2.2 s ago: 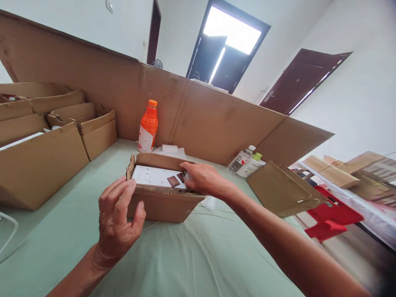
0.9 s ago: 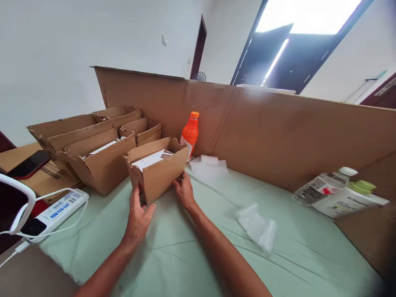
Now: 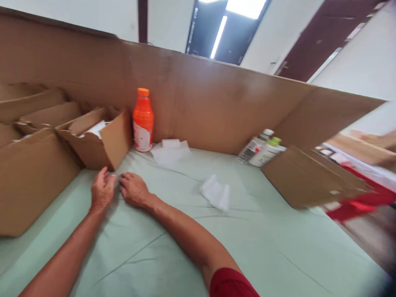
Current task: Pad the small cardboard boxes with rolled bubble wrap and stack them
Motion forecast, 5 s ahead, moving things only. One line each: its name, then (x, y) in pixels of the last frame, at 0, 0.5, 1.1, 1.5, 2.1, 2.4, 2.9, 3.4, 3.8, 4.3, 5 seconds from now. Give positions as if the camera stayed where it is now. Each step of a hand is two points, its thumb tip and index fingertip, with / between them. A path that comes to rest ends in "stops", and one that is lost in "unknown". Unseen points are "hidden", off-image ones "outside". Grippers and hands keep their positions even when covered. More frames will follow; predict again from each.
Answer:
cardboard box with purple tissue packs: (309, 178) (309, 178) (314, 213) outside (172, 232) (170, 187) (180, 188) stops
bubble wrap strip: (215, 193) (215, 193) (215, 193) (215, 193) (215, 193) (215, 193) (226, 205) (234, 290) outside (235, 277) (232, 273)
left hand: (116, 175)/(111, 169) (150, 213)/(147, 201) (190, 269)/(194, 247) outside/(235, 258) (148, 256)/(134, 237) (153, 203)/(140, 192) (147, 232)/(135, 210) outside/(227, 286) outside outside/(222, 287) outside/(233, 295)
right hand: (123, 191)/(120, 184) (288, 191)/(287, 180) (358, 233)/(347, 233) outside (243, 278)/(224, 235) (216, 206)/(204, 191) (242, 206)/(240, 208) outside outside (262, 242)/(257, 227) outside

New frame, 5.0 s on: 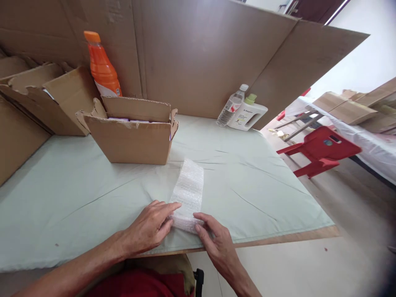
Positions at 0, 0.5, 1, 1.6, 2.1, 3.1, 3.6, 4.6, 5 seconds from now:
bubble wrap strip: (187, 198) (185, 202) (183, 200) (171, 208) (175, 125) (136, 111) (146, 124) (141, 129) (140, 128)
left hand: (169, 220)/(182, 208) (170, 221)/(184, 208) (169, 210)/(161, 188) (162, 210)/(161, 186) (99, 128)/(93, 100) (126, 117)/(133, 112) (121, 105)/(128, 106) (108, 115)/(119, 116) unknown
right hand: (199, 226)/(194, 218) (195, 224)/(189, 217) (192, 214)/(189, 206) (178, 219)/(177, 201) (198, 143)/(199, 136) (140, 116)/(144, 117) (171, 126)/(173, 134) (162, 131)/(163, 129) (169, 129)/(170, 132)

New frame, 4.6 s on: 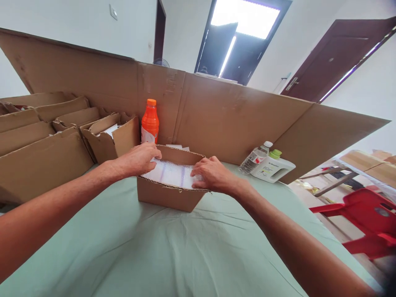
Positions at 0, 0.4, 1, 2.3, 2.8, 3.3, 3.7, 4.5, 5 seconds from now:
cardboard box with purple tissue packs: (172, 181) (172, 181) (179, 179) (65, 173) stops
bubble wrap strip: (172, 173) (173, 174) (47, 166) stops
right hand: (195, 182)/(195, 180) (201, 181)/(202, 184) (193, 204)/(199, 192) (126, 269)/(117, 247) (118, 288)/(118, 271) (128, 262)/(126, 253) (120, 274)/(120, 262) (132, 295)/(121, 280) (66, 150)/(69, 150)

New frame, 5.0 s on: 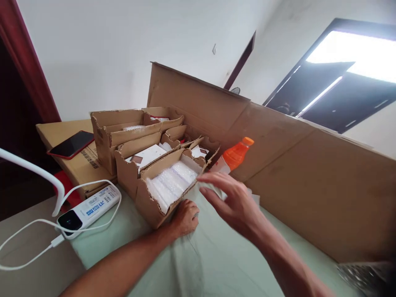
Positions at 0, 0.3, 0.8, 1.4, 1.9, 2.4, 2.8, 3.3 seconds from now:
bubble wrap strip: (171, 183) (165, 190) (244, 185) (230, 190) stops
left hand: (199, 218)/(199, 214) (194, 221)/(196, 221) (192, 221)/(198, 223) stops
right hand: (200, 188)/(195, 184) (174, 182)/(177, 180) (257, 179)/(257, 182) (211, 152)/(207, 152) (209, 149)/(208, 152) (201, 149)/(202, 147) (199, 150)/(200, 149) unknown

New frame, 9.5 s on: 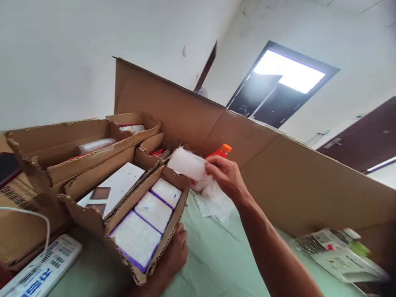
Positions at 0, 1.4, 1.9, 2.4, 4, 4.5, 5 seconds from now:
loosely rolled bubble wrap: (97, 146) (97, 146) (87, 143) (200, 150) hidden (238, 203) (238, 203)
long bubble wrap strip: (132, 129) (132, 129) (132, 129) (132, 129) (132, 129) (134, 128) (190, 134)
right hand: (205, 165)/(202, 168) (166, 156)/(160, 155) (99, 140)/(94, 142) (214, 158)/(213, 154) (145, 121)/(141, 121) (134, 130)/(137, 129) (219, 137)/(218, 137)

